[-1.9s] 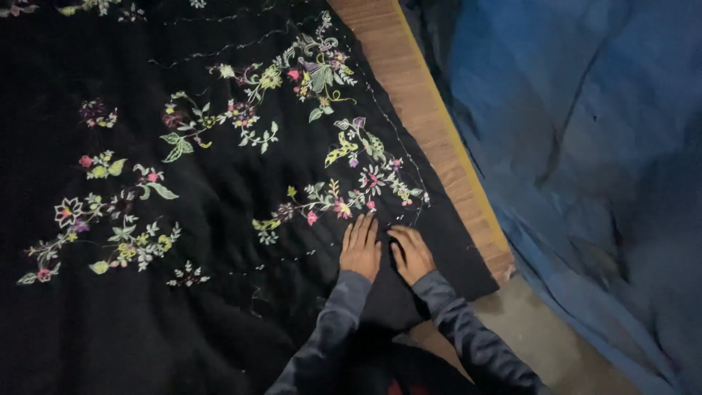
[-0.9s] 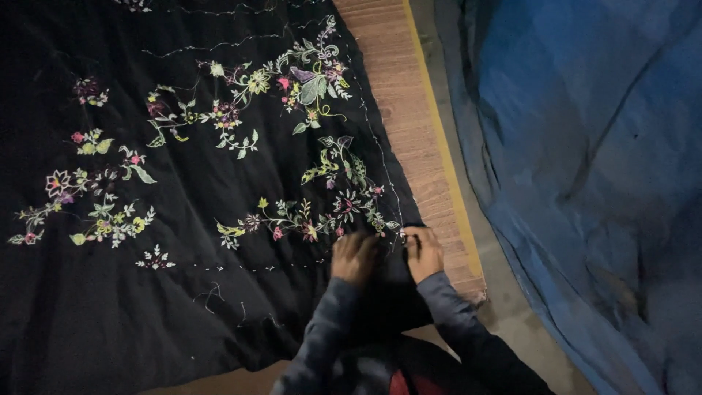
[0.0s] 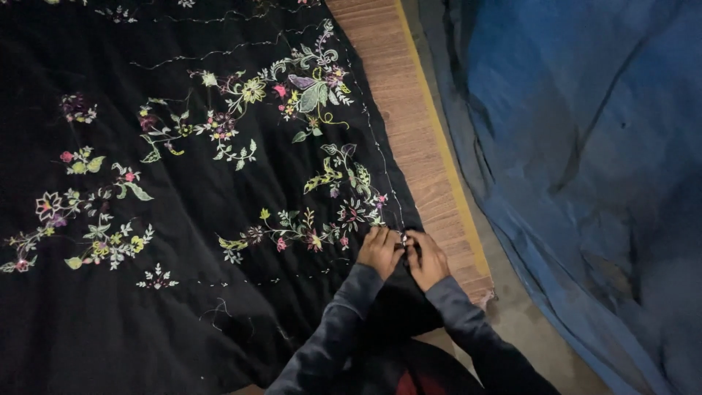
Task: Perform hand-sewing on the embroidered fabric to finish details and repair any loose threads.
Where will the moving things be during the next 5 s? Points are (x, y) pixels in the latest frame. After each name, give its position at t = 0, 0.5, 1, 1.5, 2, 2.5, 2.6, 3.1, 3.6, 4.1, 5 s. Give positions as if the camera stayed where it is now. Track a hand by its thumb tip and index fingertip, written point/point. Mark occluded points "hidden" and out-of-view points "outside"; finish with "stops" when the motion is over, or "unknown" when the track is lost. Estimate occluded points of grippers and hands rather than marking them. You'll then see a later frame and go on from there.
left hand: (408, 249)/(397, 236) (402, 236)/(395, 234) (416, 228)/(413, 225) (408, 221)/(404, 222) (380, 194)/(386, 203) (404, 253)/(402, 225) (403, 257)/(396, 223) (402, 253)/(393, 218) (399, 235)/(397, 214) (404, 239)/(392, 203) (404, 240)/(392, 203)
right hand: (411, 245)/(407, 232) (425, 246)/(417, 238) (423, 247)/(417, 239) (405, 248)/(408, 241) (405, 238)/(407, 239) (411, 237)/(410, 237) (403, 237)/(400, 234) (417, 230)/(415, 237) (410, 208)/(408, 210) (409, 210)/(405, 209) (412, 207)/(411, 204)

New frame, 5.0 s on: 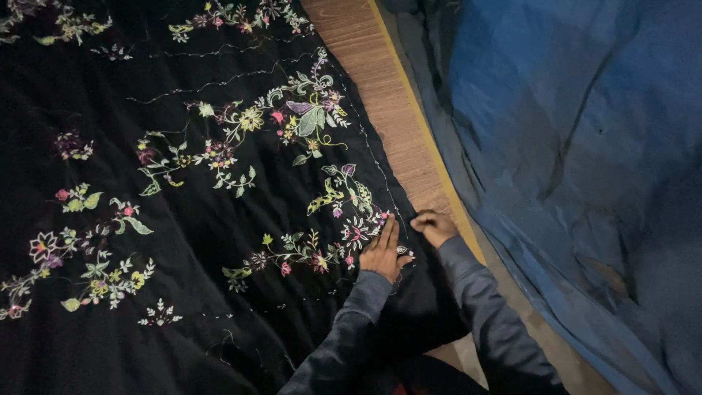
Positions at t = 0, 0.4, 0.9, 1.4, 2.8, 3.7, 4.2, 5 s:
left hand: (411, 257)/(396, 222) (410, 266)/(398, 222) (408, 264)/(396, 222) (408, 264)/(394, 221) (404, 232)/(402, 223) (404, 230)/(398, 205) (405, 227)/(401, 207) (412, 236)/(397, 205)
right hand: (415, 224)/(414, 220) (414, 233)/(408, 230) (404, 230)/(404, 229) (398, 231)/(403, 225) (423, 214)/(420, 213) (410, 220)/(402, 217) (404, 227)/(400, 223) (426, 227)/(422, 223)

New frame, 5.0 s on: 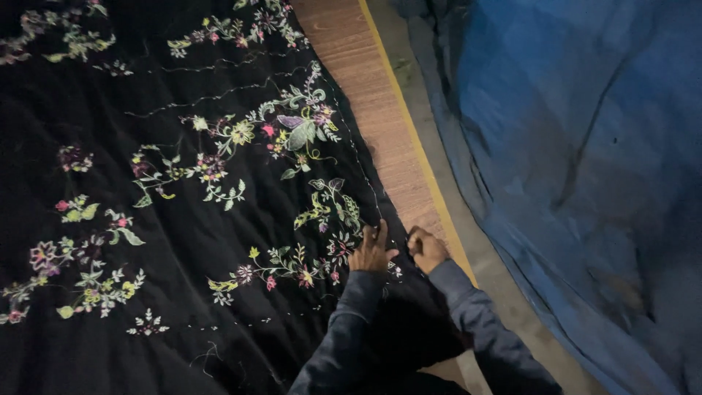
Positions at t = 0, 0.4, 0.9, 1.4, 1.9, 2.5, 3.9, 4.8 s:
left hand: (399, 255)/(384, 223) (382, 235)/(375, 225) (394, 240)/(377, 213) (395, 240)/(373, 206) (396, 241)/(372, 205) (397, 244)/(374, 207) (385, 216)/(374, 199) (386, 214)/(369, 186)
right hand: (415, 245)/(411, 241) (386, 223)/(392, 219) (379, 212)/(384, 206) (377, 212)/(383, 211) (376, 208)/(383, 209) (381, 208)/(386, 207) (375, 192)/(381, 192) (382, 189)/(376, 187)

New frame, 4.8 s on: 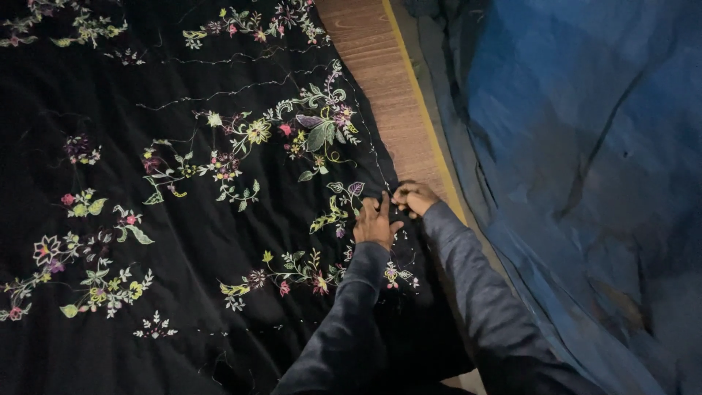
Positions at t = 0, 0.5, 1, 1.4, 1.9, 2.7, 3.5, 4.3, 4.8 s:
left hand: (402, 225)/(386, 194) (402, 225)/(385, 194) (403, 226)/(385, 195) (401, 227)/(386, 194) (402, 227)/(386, 193) (402, 227)/(388, 194) (391, 206)/(385, 206) (387, 201)/(384, 194) (390, 213)/(373, 211)
right hand: (399, 198)/(392, 195) (398, 206)/(397, 205) (398, 199)/(401, 199) (388, 208)/(395, 206) (391, 203)/(401, 207) (401, 214)/(396, 209) (406, 212)/(402, 209) (399, 227)/(392, 202) (400, 209)/(397, 195)

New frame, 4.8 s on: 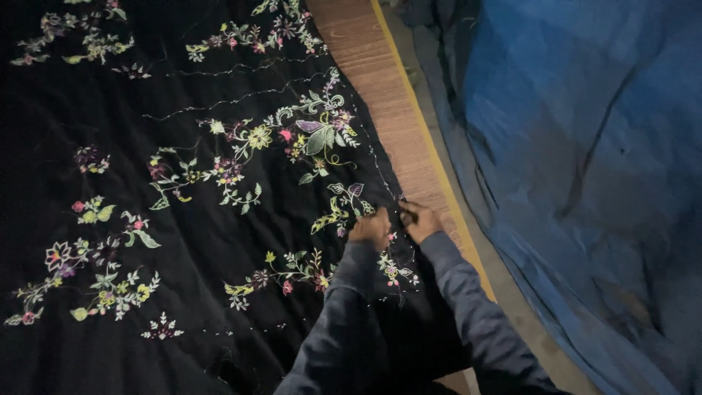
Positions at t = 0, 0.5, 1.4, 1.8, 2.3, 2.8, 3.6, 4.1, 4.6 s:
black floral embroidered fabric: (208, 222) (210, 220) (206, 212) (204, 214) (204, 208) stops
left hand: (391, 216)/(374, 215) (390, 203)/(378, 184) (382, 202)/(383, 182) (391, 205)/(383, 186) (402, 208)/(387, 186) (403, 210)/(390, 185) (405, 213)/(391, 183) (397, 212)/(391, 183) (405, 209)/(390, 184)
right hand: (400, 213)/(397, 199) (390, 192)/(396, 192) (393, 201)/(397, 205) (395, 209)/(399, 202) (406, 208)/(410, 206) (405, 209)/(406, 206) (412, 205)/(410, 205) (403, 206)/(405, 202) (407, 208)/(412, 203)

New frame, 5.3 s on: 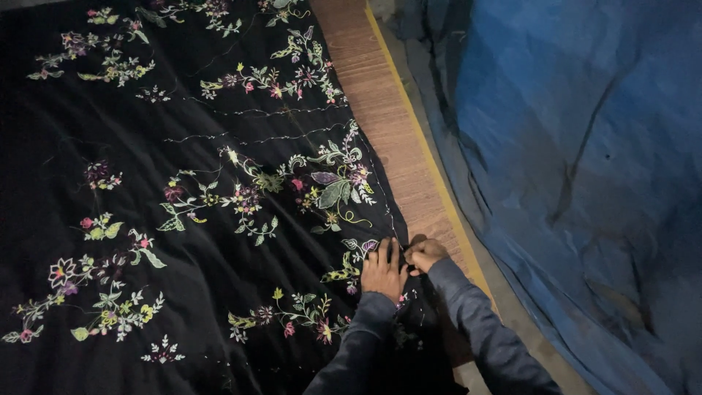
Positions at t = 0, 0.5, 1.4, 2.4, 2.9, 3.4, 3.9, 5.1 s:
left hand: (407, 263)/(395, 239) (407, 261)/(395, 237) (399, 260)/(386, 225) (406, 258)/(388, 221) (408, 254)/(387, 221) (392, 223)/(388, 206) (388, 237)/(382, 207) (394, 233)/(383, 210)
right hand: (411, 260)/(406, 253) (427, 260)/(423, 252) (394, 235)/(398, 232) (395, 233)/(392, 230) (412, 225)/(408, 221) (392, 221)/(396, 216) (387, 216)/(391, 217) (391, 213)/(393, 215)

